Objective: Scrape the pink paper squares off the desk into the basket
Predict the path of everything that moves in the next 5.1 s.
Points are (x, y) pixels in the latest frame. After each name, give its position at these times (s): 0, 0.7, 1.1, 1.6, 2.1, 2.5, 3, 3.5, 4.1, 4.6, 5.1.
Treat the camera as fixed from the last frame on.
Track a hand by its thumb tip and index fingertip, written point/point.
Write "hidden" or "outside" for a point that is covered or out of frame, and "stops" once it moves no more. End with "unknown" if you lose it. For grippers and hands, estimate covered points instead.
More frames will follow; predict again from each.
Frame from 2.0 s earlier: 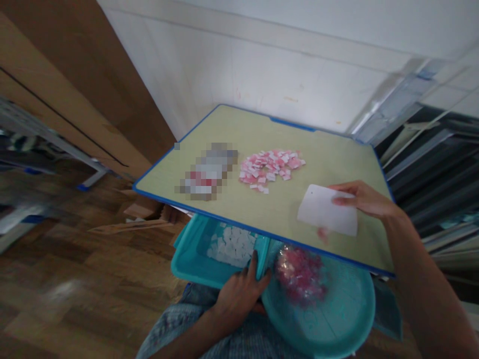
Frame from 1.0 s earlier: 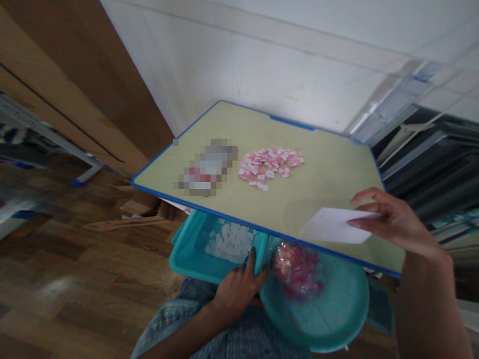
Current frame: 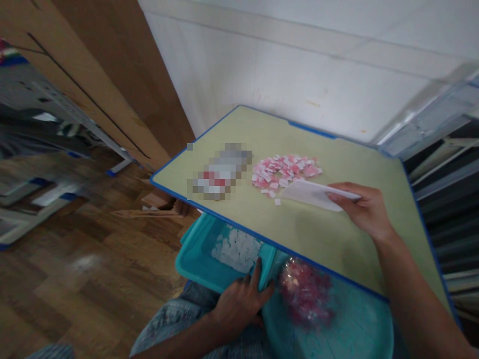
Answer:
white plastic scraper: (316, 194) (302, 195) (302, 194) (309, 202) (305, 198) (319, 204) (335, 205) (319, 201) (333, 218) (318, 214) (324, 202)
white paper square: (278, 201) (270, 219) stops
pink paper square: hidden hidden hidden (272, 199) (271, 200) (283, 207) (292, 218) (287, 221) (295, 238) (294, 242) hidden
right hand: (328, 198)/(322, 197) (316, 199)/(308, 196) (318, 198)/(309, 193) (318, 206)/(309, 203) (313, 204)/(304, 199) (330, 209)/(320, 205) (349, 208)/(343, 206) (326, 209)/(316, 202) (343, 218)/(335, 215) (330, 213)/(323, 210) (339, 204)/(333, 201)

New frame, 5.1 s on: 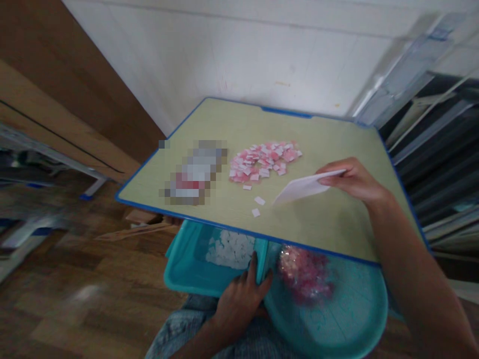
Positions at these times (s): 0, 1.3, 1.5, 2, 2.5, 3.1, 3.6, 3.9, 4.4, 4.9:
white plastic scraper: (305, 186) (325, 196) (320, 194) (335, 223) (348, 258) (356, 230) (362, 255) (360, 260) (362, 265) (328, 205)
right hand: (319, 185)/(313, 183) (334, 191)/(328, 189) (326, 185)/(322, 181) (343, 216)/(341, 213) (362, 257)/(351, 248) (374, 228)/(368, 223) (398, 269)/(384, 266) (405, 277)/(383, 270) (420, 287)/(387, 278) (339, 206)/(334, 199)

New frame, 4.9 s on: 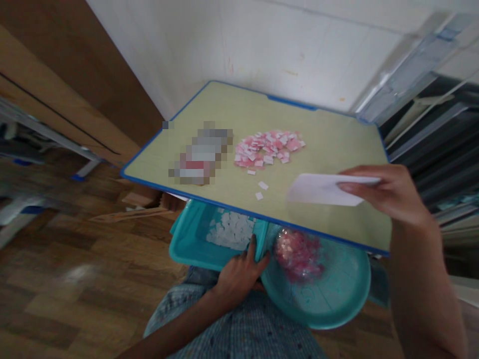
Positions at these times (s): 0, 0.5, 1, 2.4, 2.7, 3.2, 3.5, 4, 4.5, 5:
white plastic scraper: (329, 189) (285, 183) (295, 172) (281, 191) (292, 162) (281, 167) (283, 168) (279, 177) (281, 179) (285, 165)
white paper square: (251, 173) (251, 173) (251, 173) (251, 173) (251, 173) (247, 177) (246, 184) (241, 201) hidden hidden
right hand: (340, 190)/(335, 183) (296, 176)/(288, 171) (302, 161)/(300, 159) (290, 181)/(285, 178) (299, 158)/(296, 153) (290, 163)/(285, 159) (291, 162)/(286, 157) (288, 169)/(283, 166) (292, 171)/(288, 170) (294, 168)/(288, 164)

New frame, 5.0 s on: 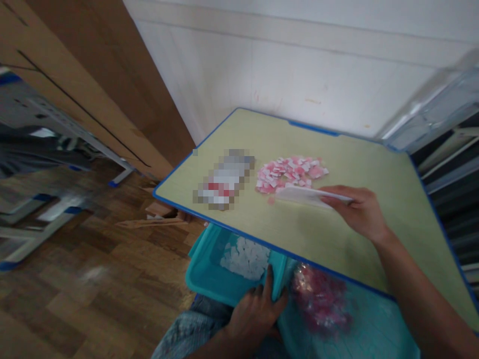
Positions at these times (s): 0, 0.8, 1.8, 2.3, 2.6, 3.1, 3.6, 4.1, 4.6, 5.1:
white plastic scraper: (311, 196) (308, 214) (347, 212) (355, 244) (360, 255) (362, 248) (346, 180) (344, 188) (347, 192) (341, 204)
pink paper square: (271, 199) hidden (334, 254) hidden hidden hidden hidden hidden hidden hidden
white paper square: hidden hidden hidden hidden hidden hidden hidden (311, 194) (301, 211) (301, 211)
left hand: (274, 343)/(287, 292) (270, 339)/(285, 291) (270, 333)/(283, 290) (267, 330)/(283, 289) (267, 330)/(283, 290) (269, 331)/(283, 289) (269, 335)/(283, 290) stops
right hand: (321, 200)/(313, 195) (321, 215)/(308, 212) (358, 207)/(352, 207) (363, 232)/(353, 230) (372, 242)/(361, 240) (369, 236)/(361, 235) (360, 185)/(349, 177) (357, 191)/(345, 186) (362, 194)/(351, 188) (356, 205)/(344, 200)

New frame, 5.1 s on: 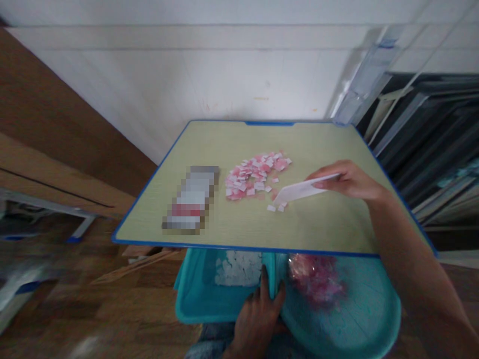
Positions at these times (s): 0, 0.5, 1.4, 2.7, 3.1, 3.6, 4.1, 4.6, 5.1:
white plastic scraper: (304, 189) (293, 204) (285, 215) (295, 209) (296, 208) (305, 205) (304, 205) (314, 202) (303, 214)
white paper square: (271, 208) (263, 223) (254, 244) hidden hidden hidden hidden hidden hidden
right hand: (315, 187)/(306, 185) (304, 205)/(289, 201) (289, 207)/(278, 204) (301, 202)/(289, 198) (297, 199)/(289, 197) (307, 197)/(299, 194) (302, 195)/(295, 193) (316, 193)/(308, 192) (311, 205)/(300, 204)

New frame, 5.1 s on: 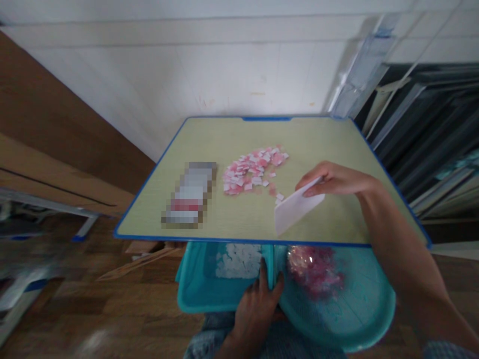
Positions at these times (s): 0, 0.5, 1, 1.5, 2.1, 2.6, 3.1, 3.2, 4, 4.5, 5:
white plastic scraper: (299, 206) (315, 208) (312, 178) (315, 186) (316, 184) (312, 176) (318, 180) (319, 178) (309, 194) (306, 198) (295, 198)
white paper square: (279, 198) (279, 198) (279, 198) (285, 211) (289, 208) (284, 193) (288, 199) (288, 198) (290, 220) (276, 224) (269, 226)
right hand: (306, 198)/(296, 197) (324, 198)/(313, 198) (322, 173)/(314, 170) (324, 181)/(315, 178) (324, 177)/(317, 174) (323, 173)/(316, 171) (328, 175)/(321, 174) (329, 174)/(322, 172) (318, 190)/(310, 187) (315, 194)/(305, 193) (299, 193)/(292, 192)

